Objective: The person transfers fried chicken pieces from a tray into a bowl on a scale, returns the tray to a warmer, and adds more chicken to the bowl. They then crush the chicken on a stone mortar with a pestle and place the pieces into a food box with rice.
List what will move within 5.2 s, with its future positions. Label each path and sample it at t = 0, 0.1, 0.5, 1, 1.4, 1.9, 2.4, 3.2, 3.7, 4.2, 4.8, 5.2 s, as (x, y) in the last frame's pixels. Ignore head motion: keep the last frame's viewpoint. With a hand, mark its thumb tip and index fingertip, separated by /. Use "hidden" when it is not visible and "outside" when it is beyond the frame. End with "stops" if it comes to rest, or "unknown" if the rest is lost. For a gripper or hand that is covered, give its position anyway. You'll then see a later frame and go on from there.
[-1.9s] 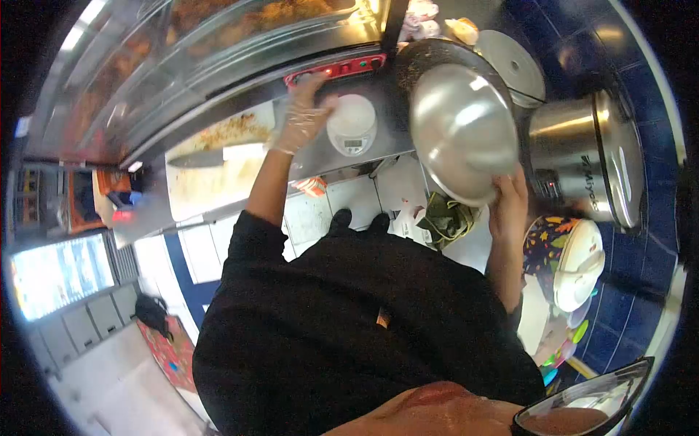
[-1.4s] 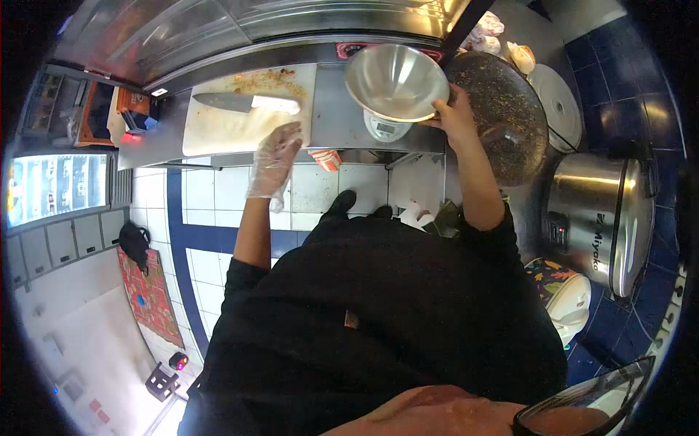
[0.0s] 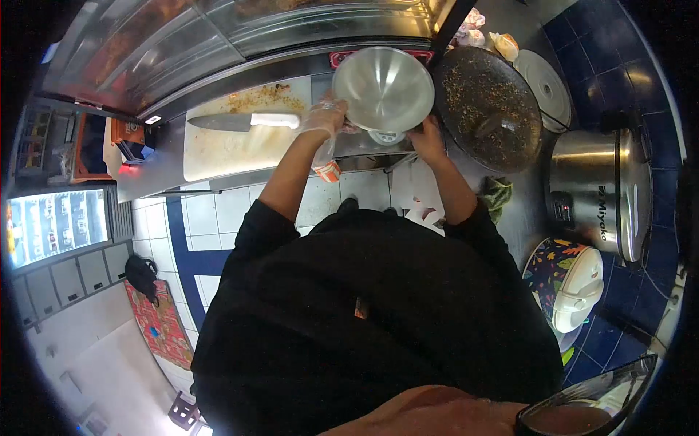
sliding glass warmer door with red handle: (153, 60) (153, 60) (153, 60) (153, 60) (153, 60) (153, 60) (153, 60) (137, 45) outside (213, 11) stops
steel tray of small fried chicken pieces: hidden hidden hidden hidden hidden hidden hidden (71, 58) (71, 58) (64, 77) (131, 191) (204, 165)
left hand: (347, 97)/(339, 90) (347, 98)/(338, 89) (347, 99)/(337, 93) (305, 108)/(308, 113) (277, 115)/(286, 118) (262, 137)/(271, 135) (153, 172)/(156, 167) (88, 93)/(86, 103) (113, 63)/(103, 56) (53, 98)/(55, 103) (95, 247)/(101, 238) (153, 180)/(150, 175)
right hand: (407, 129)/(415, 109) (403, 129)/(410, 110) (400, 134)/(409, 116) (382, 141)/(394, 152) (380, 138)/(390, 145) (379, 139)/(388, 139) (391, 185)/(401, 191) (317, 161)/(323, 173) (286, 132)/(294, 143) (270, 149)/(277, 164) (159, 92)/(181, 87) (254, 141)/(263, 140)

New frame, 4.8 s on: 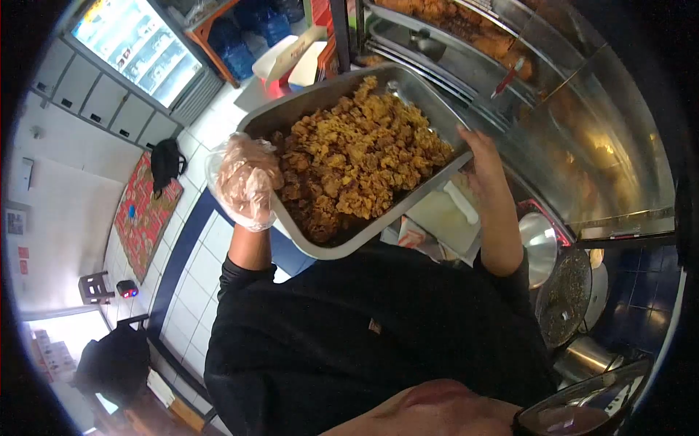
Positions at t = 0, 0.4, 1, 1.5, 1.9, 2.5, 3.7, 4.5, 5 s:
steel tray of small fried chicken pieces: (355, 158) (403, 193) (429, 180) (423, 175) stops
handful of small brown fried chicken bits: hidden hidden hidden hidden hidden hidden (437, 165) (522, 253) (519, 249)
left hand: (252, 160)/(263, 156) (335, 145)/(333, 136) (452, 205)/(459, 181) (423, 158)/(421, 148) (422, 162)/(416, 145) (429, 152)/(426, 141) (457, 151)/(460, 156) (552, 239)/(553, 238) (473, 192)/(472, 180)
right hand: (470, 123)/(460, 124) (460, 220)/(458, 221) (476, 221)/(485, 222) (462, 221)/(472, 220) (462, 218)/(468, 217) (469, 216)/(473, 215) (476, 231)/(484, 225) (501, 304)/(509, 301) (507, 301)/(510, 298)

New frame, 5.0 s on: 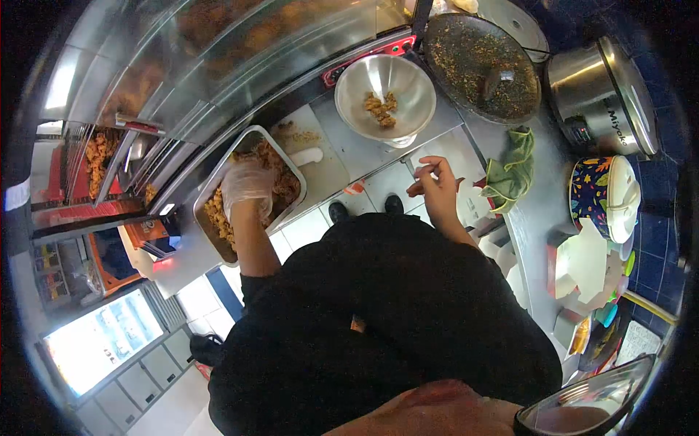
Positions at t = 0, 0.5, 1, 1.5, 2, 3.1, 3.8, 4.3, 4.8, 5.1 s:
left hand: (272, 159)/(264, 151) (271, 153)/(266, 150) (395, 96)/(391, 91) (267, 174)/(259, 165) (248, 179)/(242, 176) (258, 200)/(258, 196) (363, 154)/(358, 137) (382, 153)/(382, 136) (228, 182)/(225, 169) (226, 177)/(229, 177)
right hand: (420, 166)/(421, 157) (429, 149)/(429, 143) (458, 170)/(460, 162) (447, 162)/(449, 154) (402, 150)/(402, 142) (388, 159)/(388, 155) (452, 188)/(456, 183) (472, 227)/(477, 225) (455, 184)/(454, 183) (474, 148)/(472, 145)

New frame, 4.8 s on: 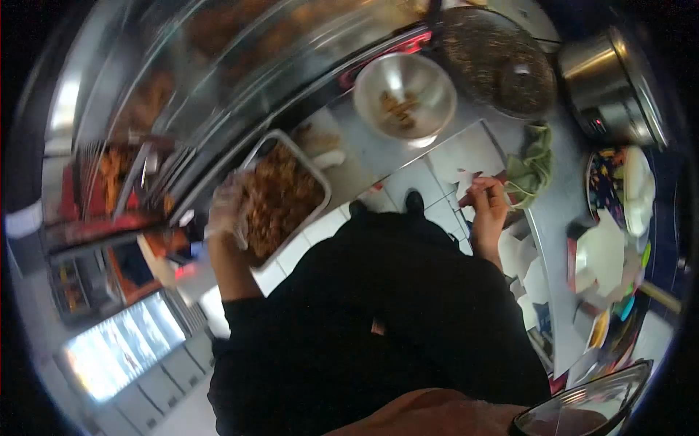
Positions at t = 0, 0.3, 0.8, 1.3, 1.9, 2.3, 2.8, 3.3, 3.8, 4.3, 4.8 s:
sliding glass warmer door with red handle: (164, 82) (164, 82) (164, 82) (164, 82) (164, 82) (164, 82) (164, 82) (164, 82) (164, 82) (164, 82) (206, 42)
steel tray of small fried chicken pieces: (275, 198) (275, 198) (275, 198) (275, 198) (275, 198) (275, 198) (266, 198) (252, 227) (101, 264) (79, 227) (63, 193)
few small golden fried chicken bits: hidden (250, 205) (344, 107) (356, 99) (403, 92) (403, 92) hidden hidden hidden hidden hidden
left hand: (247, 187)/(243, 174) (245, 182)/(249, 181) (344, 90)/(343, 89) (373, 78)/(369, 84) (251, 136)/(257, 139) (228, 180)/(238, 175) (234, 260)/(229, 263) (224, 278)/(217, 269) (75, 288)/(72, 272) (72, 281)/(66, 256) (79, 223)/(61, 235)
right hand: (477, 182)/(476, 180) (495, 144)/(493, 141) (488, 145)/(486, 142) (497, 148)/(495, 145) (495, 145)/(492, 142) (470, 142)/(468, 139) (345, 203)/(334, 182) (294, 223)/(286, 204) (129, 320)/(125, 299) (93, 301)/(87, 278) (125, 161)/(125, 153)

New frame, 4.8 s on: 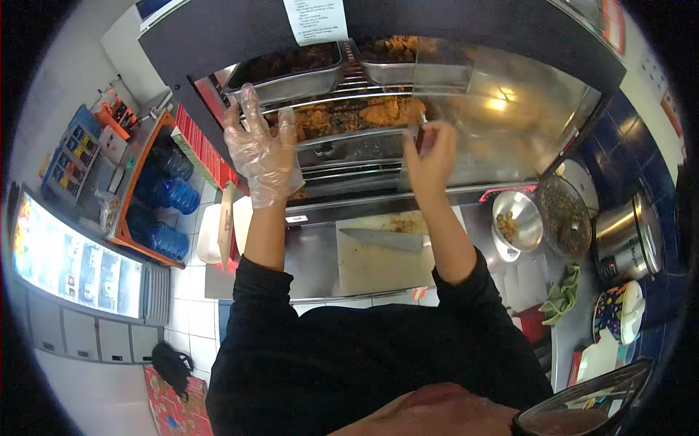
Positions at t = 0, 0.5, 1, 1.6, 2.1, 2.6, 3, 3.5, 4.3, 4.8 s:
sliding glass warmer door with red handle: (475, 120) (505, 117) (518, 127) stops
handful of large golden crispy chicken pieces: hidden hidden hidden hidden hidden (417, 50) (432, 52) (449, 62) (534, 211) (541, 228)
left hand: (288, 111)/(253, 91) (414, 83)/(405, 53) (429, 53)/(407, 45) (428, 59)/(414, 49) (413, 56)/(396, 44) (419, 57)/(401, 43) (414, 58)/(416, 43) (409, 69)/(427, 62) (520, 217)/(528, 213) (541, 215)/(542, 210)
right hand: (406, 130)/(421, 128) (446, 135)/(458, 140) (466, 175)/(473, 172) (496, 217)/(503, 210) (489, 224)/(494, 216) (490, 230)/(494, 221) (495, 233)/(497, 224) (507, 230)/(510, 223) (541, 274)/(544, 270) (553, 289)/(556, 285)

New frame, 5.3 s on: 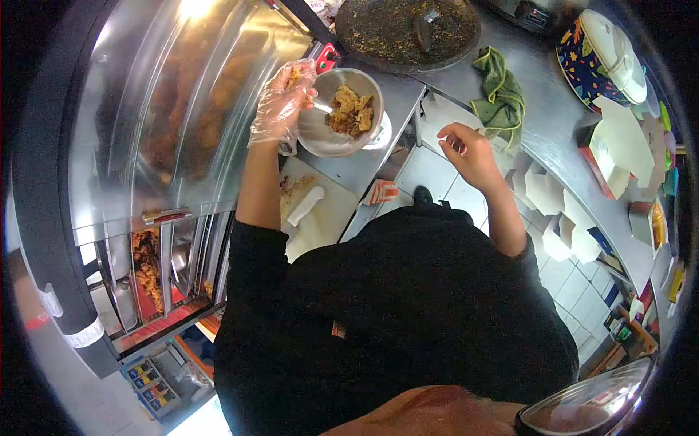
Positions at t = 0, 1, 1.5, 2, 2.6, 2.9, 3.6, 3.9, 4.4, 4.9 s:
handful of large golden crispy chicken pieces: (349, 108) (355, 102) (345, 102) (358, 105) (355, 102) (349, 90) (277, 102) (276, 106) (291, 107) (315, 108)
left hand: (313, 70)/(313, 64) (359, 98)/(349, 84) (352, 106)/(339, 94) (359, 109)/(354, 99) (360, 108)/(351, 103) (357, 101)/(338, 87) (281, 103)/(281, 103) (280, 108)/(281, 108) (296, 111)/(293, 107) (300, 91)/(300, 94)
right hand: (445, 142)/(445, 135) (444, 144)/(444, 138) (404, 135)/(409, 133) (385, 130)/(392, 127) (385, 129)/(393, 127) (387, 127)/(394, 124) (385, 133)/(398, 131) (385, 133)/(396, 130) (388, 130)/(404, 128) (430, 137)/(441, 147)

